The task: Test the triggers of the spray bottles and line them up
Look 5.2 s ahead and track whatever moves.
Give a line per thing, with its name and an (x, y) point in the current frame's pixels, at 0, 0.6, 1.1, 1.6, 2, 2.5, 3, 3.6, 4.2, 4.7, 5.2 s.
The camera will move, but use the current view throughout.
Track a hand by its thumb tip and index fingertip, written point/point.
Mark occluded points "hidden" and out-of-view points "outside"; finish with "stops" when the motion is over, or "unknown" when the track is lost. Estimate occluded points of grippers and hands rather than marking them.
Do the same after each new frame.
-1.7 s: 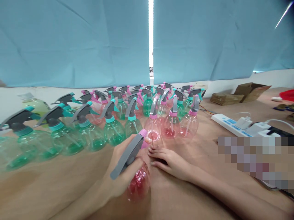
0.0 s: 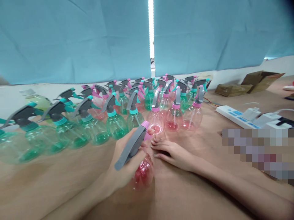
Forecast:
pink spray bottle with grey trigger head: (140, 162) (141, 162) (141, 161) (139, 163) (139, 163) (140, 162) (144, 157) stops
left hand: (143, 149)/(142, 149) (141, 148)/(141, 151) (143, 148)/(140, 150) (145, 148)/(142, 148) (145, 148)/(140, 149) (145, 148)/(142, 148) (149, 141)/(147, 140) (149, 140)/(148, 140) (148, 143)/(144, 143) stops

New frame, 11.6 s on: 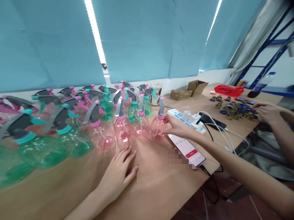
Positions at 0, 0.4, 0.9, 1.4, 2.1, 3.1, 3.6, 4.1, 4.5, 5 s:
pink spray bottle with grey trigger head: (159, 123) (159, 116) (158, 116) (160, 119) stops
green spray bottle with grey trigger head: outside outside outside outside outside hidden outside (63, 200) (64, 194) (62, 194)
left hand: (136, 167)/(136, 153) (136, 167)/(136, 153) (136, 167)/(136, 153) (101, 201)/(108, 181) unknown
right hand: (159, 132)/(159, 119) (159, 124)/(158, 112) (158, 123)/(162, 107) (118, 178)/(116, 168) outside outside outside/(21, 215) outside/(58, 183) outside/(62, 180) outside/(62, 178)

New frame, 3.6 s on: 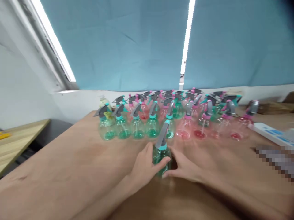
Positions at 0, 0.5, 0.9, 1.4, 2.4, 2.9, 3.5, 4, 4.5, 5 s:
green spray bottle with grey trigger head: (161, 156) (180, 149) (177, 149) (177, 148) (174, 149) (178, 147) (178, 146) (179, 146) (177, 147) (176, 147)
left hand: (167, 157)/(160, 146) (201, 136)/(196, 125) (188, 135)/(190, 132) (193, 134)/(196, 125) (191, 134)/(190, 133) (191, 134)/(192, 134) (192, 134)/(193, 131) (193, 133)/(191, 131) (190, 133)/(185, 134) (189, 132)/(187, 133)
right hand: (163, 176)/(159, 146) (183, 171)/(177, 138) (182, 170)/(175, 138) (183, 167)/(178, 136) (187, 168)/(178, 143) (191, 156)/(182, 146) (185, 150)/(179, 142) stops

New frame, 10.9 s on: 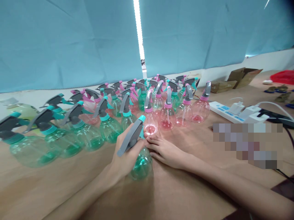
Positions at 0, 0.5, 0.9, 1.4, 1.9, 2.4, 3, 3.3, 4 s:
left hand: (143, 138)/(143, 139) (146, 140)/(145, 138) (146, 139)/(148, 125) (148, 145)/(149, 127) (149, 143)/(148, 135) (145, 142)/(146, 138) (148, 139)/(145, 139) (148, 140)/(146, 139) (146, 139)/(146, 136)

